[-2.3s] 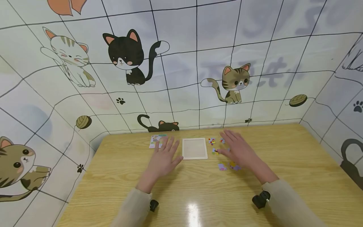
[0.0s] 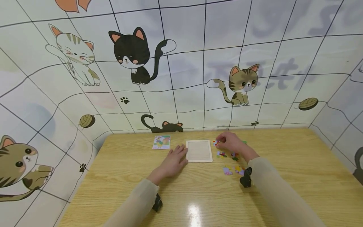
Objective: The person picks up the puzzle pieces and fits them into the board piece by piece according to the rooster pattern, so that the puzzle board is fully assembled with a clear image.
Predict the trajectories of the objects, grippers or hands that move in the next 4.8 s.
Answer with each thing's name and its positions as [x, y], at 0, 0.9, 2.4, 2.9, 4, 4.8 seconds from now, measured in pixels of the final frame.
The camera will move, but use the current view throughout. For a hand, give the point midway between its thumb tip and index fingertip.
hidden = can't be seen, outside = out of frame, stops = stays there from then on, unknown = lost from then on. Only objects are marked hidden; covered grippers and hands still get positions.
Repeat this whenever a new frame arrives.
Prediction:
puzzle piece with red and yellow patches: [216, 143] [215, 141] [193, 144] stops
right hand: [218, 143] [218, 140] [197, 142] [195, 143] stops

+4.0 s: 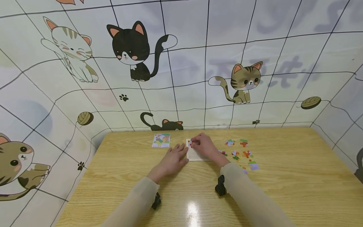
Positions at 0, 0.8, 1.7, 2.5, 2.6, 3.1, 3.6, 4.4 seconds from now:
right hand: [194, 143] [195, 145] [195, 145] [209, 137] [216, 135] [234, 136] [233, 139] [232, 142]

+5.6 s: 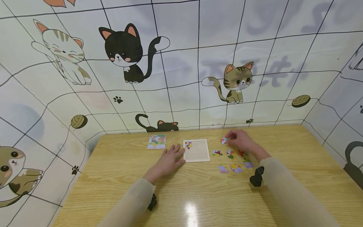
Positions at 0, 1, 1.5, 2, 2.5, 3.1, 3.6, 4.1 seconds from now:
light blue and pink puzzle piece: [225, 141] [206, 139] [196, 143] stops
right hand: [228, 141] [210, 139] [200, 143] stops

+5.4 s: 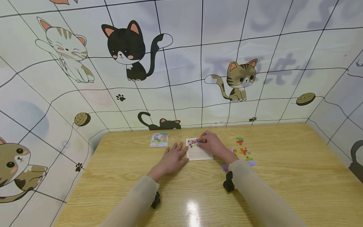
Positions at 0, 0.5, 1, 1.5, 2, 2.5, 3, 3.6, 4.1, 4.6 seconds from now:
green and red puzzle piece: [240, 141] [240, 141] [240, 141] [240, 141] [240, 141] [240, 141] [240, 140] [240, 139] [236, 138] [224, 137]
right hand: [199, 143] [199, 143] [199, 143] [214, 134] [239, 134] [243, 138] [242, 141] [244, 139] [240, 137] [227, 137]

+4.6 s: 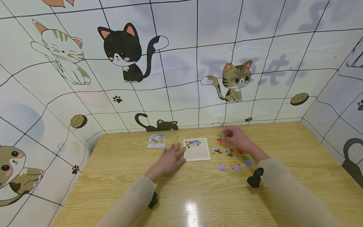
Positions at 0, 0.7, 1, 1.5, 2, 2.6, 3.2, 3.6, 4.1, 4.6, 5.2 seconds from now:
green and red puzzle piece: [221, 137] [206, 142] [202, 142] stops
right hand: [224, 137] [209, 141] [206, 141] [205, 141] [204, 141] [204, 142] [204, 142] [211, 138] [219, 148] [221, 150] [221, 151]

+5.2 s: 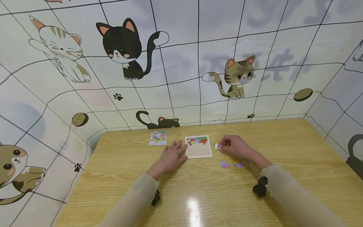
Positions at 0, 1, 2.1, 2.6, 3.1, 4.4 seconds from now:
lilac, green and dark red puzzle piece: [218, 147] [203, 145] [191, 146] stops
right hand: [223, 148] [208, 146] [195, 146] [195, 145] [194, 145] [192, 148]

